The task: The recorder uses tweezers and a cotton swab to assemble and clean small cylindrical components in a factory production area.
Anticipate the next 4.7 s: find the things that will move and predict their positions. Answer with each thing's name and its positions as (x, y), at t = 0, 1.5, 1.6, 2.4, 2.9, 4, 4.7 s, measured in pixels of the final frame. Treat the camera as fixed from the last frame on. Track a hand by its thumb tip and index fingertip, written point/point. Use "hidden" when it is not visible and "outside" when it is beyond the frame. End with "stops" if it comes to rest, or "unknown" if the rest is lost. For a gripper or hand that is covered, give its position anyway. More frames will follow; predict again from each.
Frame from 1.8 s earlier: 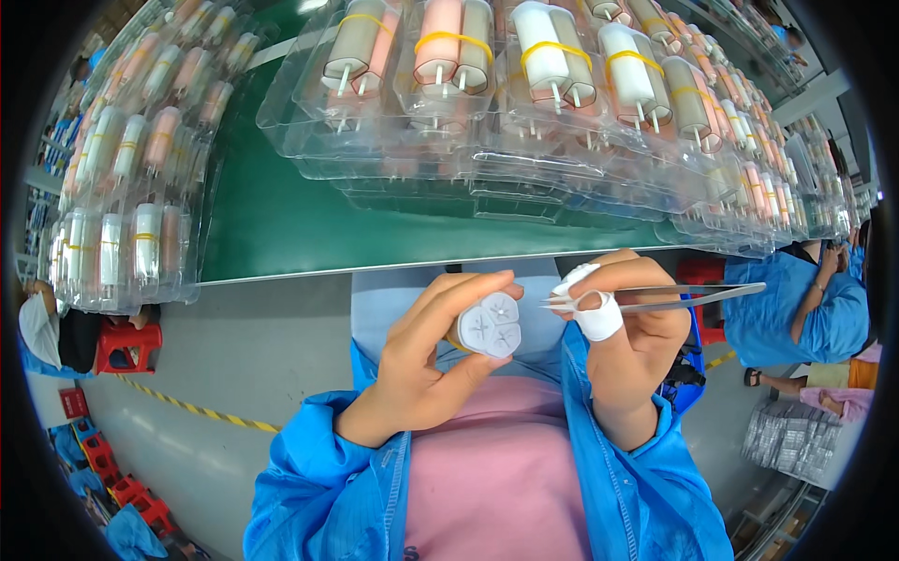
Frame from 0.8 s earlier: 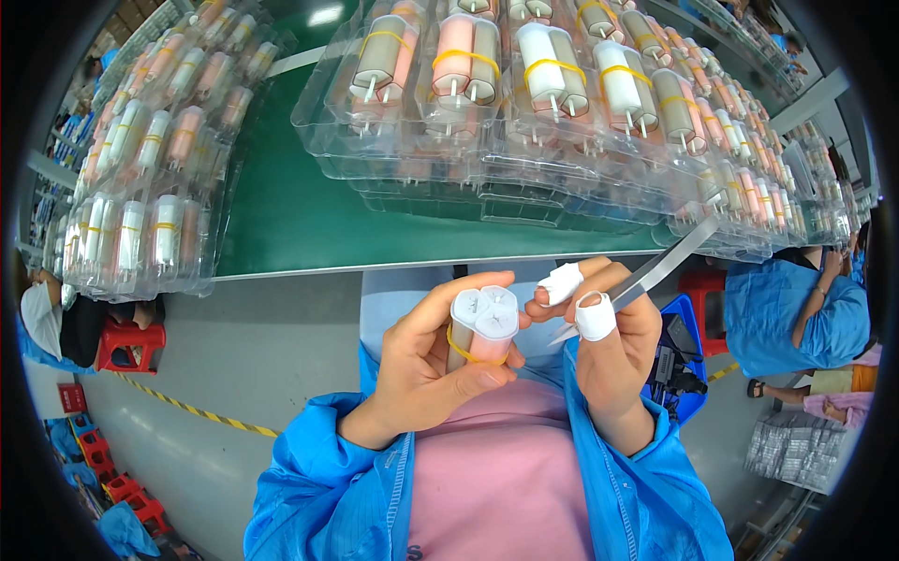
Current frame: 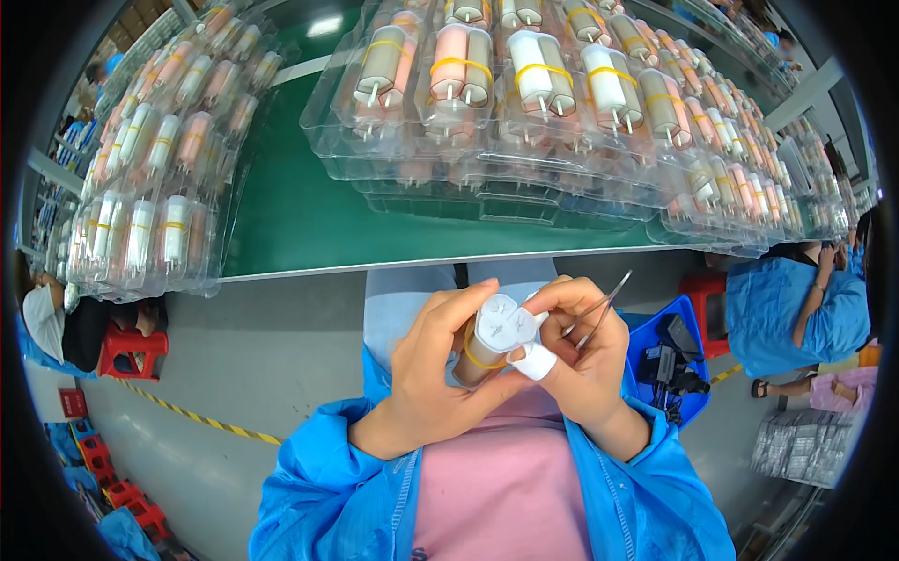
metal tweezers: (596, 311) (588, 316) (587, 316) (595, 323) (586, 337) (633, 330) (619, 347)
rubber-banded bundle of three cylinders: (492, 339) (500, 331) (501, 331) (526, 333) (513, 350) (491, 340) (497, 345)
left hand: (528, 370)/(495, 282) (520, 357)/(490, 308) (521, 357)/(493, 308) (520, 375)/(519, 347) (530, 390)/(492, 301) (504, 360)/(481, 310) (502, 359)/(498, 309)
right hand: (506, 356)/(527, 293) (514, 356)/(517, 288) (515, 355)/(517, 288) (543, 349)/(514, 288) (542, 356)/(509, 299) (578, 344)/(588, 306) (543, 356)/(552, 320)

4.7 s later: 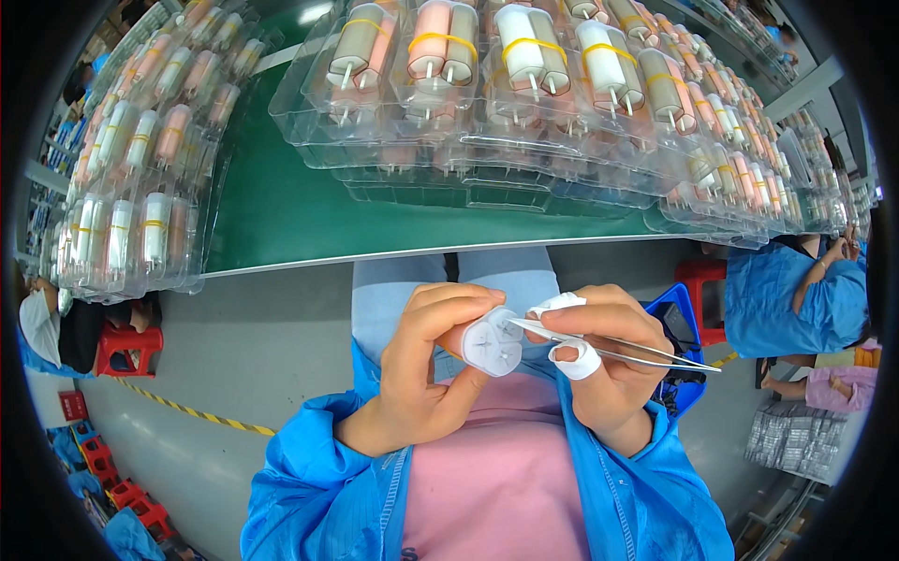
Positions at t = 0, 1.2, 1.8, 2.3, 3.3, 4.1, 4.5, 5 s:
metal tweezers: (615, 346) (608, 371) (629, 341) (629, 347) (679, 304) (679, 271) (613, 278) (600, 291)
rubber-banded bundle of three cylinders: (486, 341) (490, 342) (494, 346) (494, 350) (457, 294) outside hidden hidden
left hand: (493, 354)/(487, 303) (486, 348)/(501, 298) (487, 348)/(505, 300) (494, 351)/(508, 302) (483, 329)/(444, 227) outside (477, 14)/outside outside
right hand: (535, 354)/(544, 316) (521, 360)/(529, 330) (545, 346)/(551, 324) (541, 355)/(549, 330) (611, 305)/(616, 287) (627, 256)/(626, 247) (535, 279)/(542, 257) (541, 302)/(542, 277)

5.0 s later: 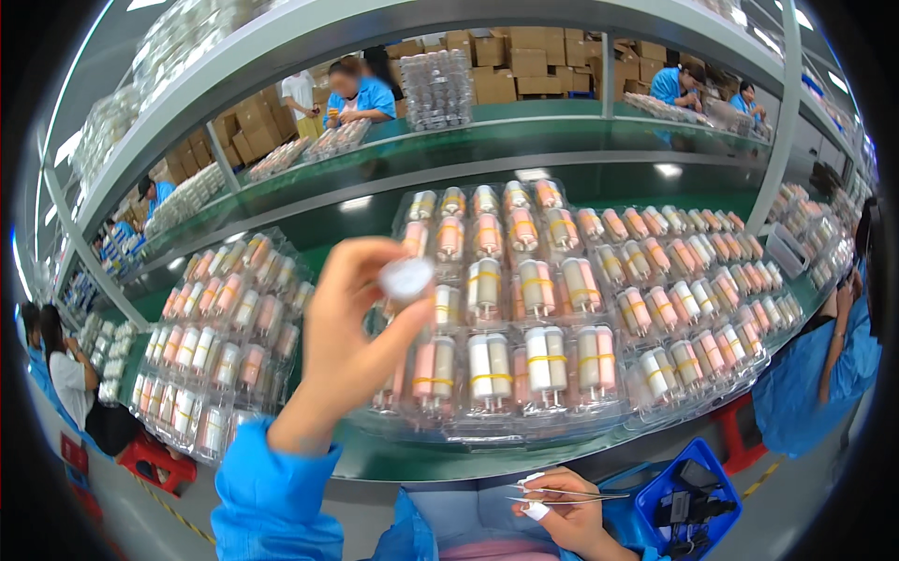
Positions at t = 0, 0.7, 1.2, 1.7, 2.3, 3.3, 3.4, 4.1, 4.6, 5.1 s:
metal tweezers: (567, 494) (571, 492) (576, 493) (549, 499) (537, 496) (541, 489) (535, 498) (513, 504) stops
rubber-banded bundle of three cylinders: (406, 283) (465, 514) (563, 453) (439, 491) (361, 528) (436, 508) (441, 509) stops
left hand: (414, 318)/(387, 267) (469, 526)/(467, 504) (590, 505)/(621, 452) (436, 517)/(411, 520) (400, 534)/(356, 497) (459, 531)/(453, 484) (463, 531)/(458, 486) (472, 531)/(465, 491) stops
right hand: (521, 508)/(520, 492) (532, 507)/(533, 494) (539, 506)/(542, 489) (512, 514)/(510, 498) (499, 509)/(496, 489) (502, 501)/(503, 482) (496, 511)/(497, 491) (473, 516)/(472, 499) stops

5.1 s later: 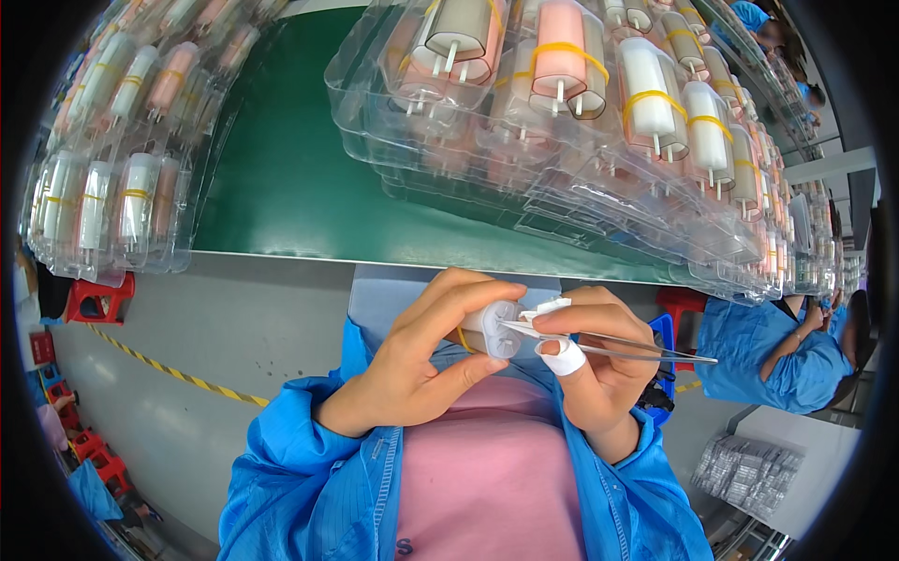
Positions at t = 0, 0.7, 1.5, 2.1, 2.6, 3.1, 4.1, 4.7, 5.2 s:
metal tweezers: (610, 345) (618, 348) (617, 358) (630, 350) (620, 356) (624, 356) (619, 356) (622, 351) (615, 361)
left hand: (501, 363)/(519, 291) (512, 377)/(523, 299) (504, 367)/(526, 301) (509, 368)/(527, 297) (509, 363)/(527, 296) (498, 356)/(526, 298) (518, 350)/(514, 299) (515, 344)/(514, 295) (510, 342)/(515, 296)

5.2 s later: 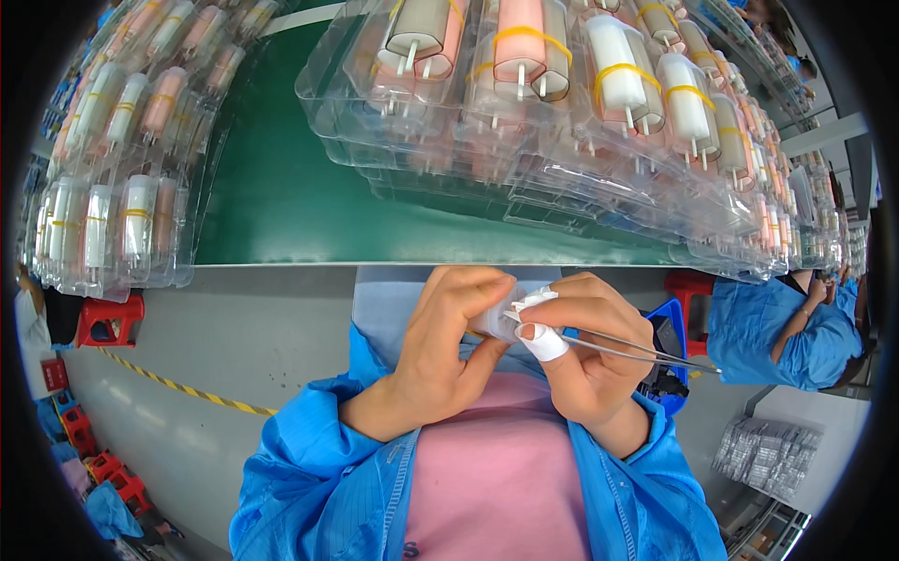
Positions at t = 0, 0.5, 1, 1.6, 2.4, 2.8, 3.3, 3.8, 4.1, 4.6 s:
metal tweezers: (612, 345) (625, 310) (614, 330) (625, 327) (630, 326) (629, 336) stops
right hand: (524, 328)/(529, 309) (540, 315)/(545, 296) (532, 327)/(538, 305) (546, 322)/(556, 297) (551, 319)/(562, 298) (549, 326)/(558, 308) (541, 325)/(550, 304) stops

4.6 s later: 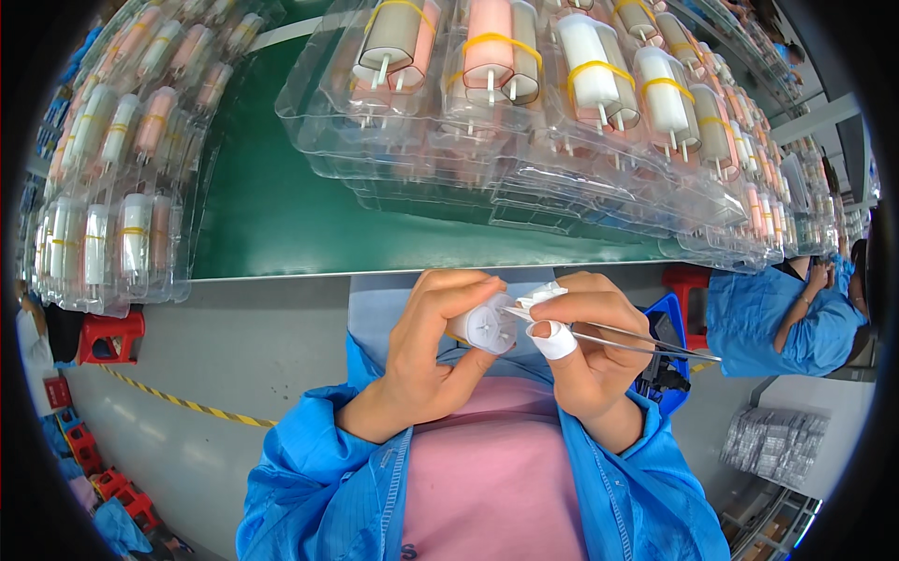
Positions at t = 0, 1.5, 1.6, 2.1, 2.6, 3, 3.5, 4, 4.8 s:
metal tweezers: (612, 337) (624, 324) (623, 331) (655, 317) (660, 327) (663, 336) (625, 336) (621, 333) (621, 329)
rubber-banded bundle of three cylinders: (485, 323) (488, 331) (490, 332) (489, 332) (474, 329) (462, 346) (495, 328) (503, 328) (504, 327)
left hand: (501, 342)/(492, 284) (510, 352)/(503, 293) (510, 352)/(503, 294) (512, 371)/(512, 294) (495, 365)/(487, 292) (505, 379)/(479, 302) (488, 341)/(508, 266) (486, 335)/(517, 273) (487, 339)/(515, 272)
right hand: (527, 325)/(538, 309) (542, 325)/(549, 303) (538, 329)/(545, 307) (567, 323)/(577, 300) (545, 368)/(579, 375) (571, 321)/(584, 285) (547, 340)/(554, 309) (544, 334)/(549, 309) (544, 329)/(548, 308)

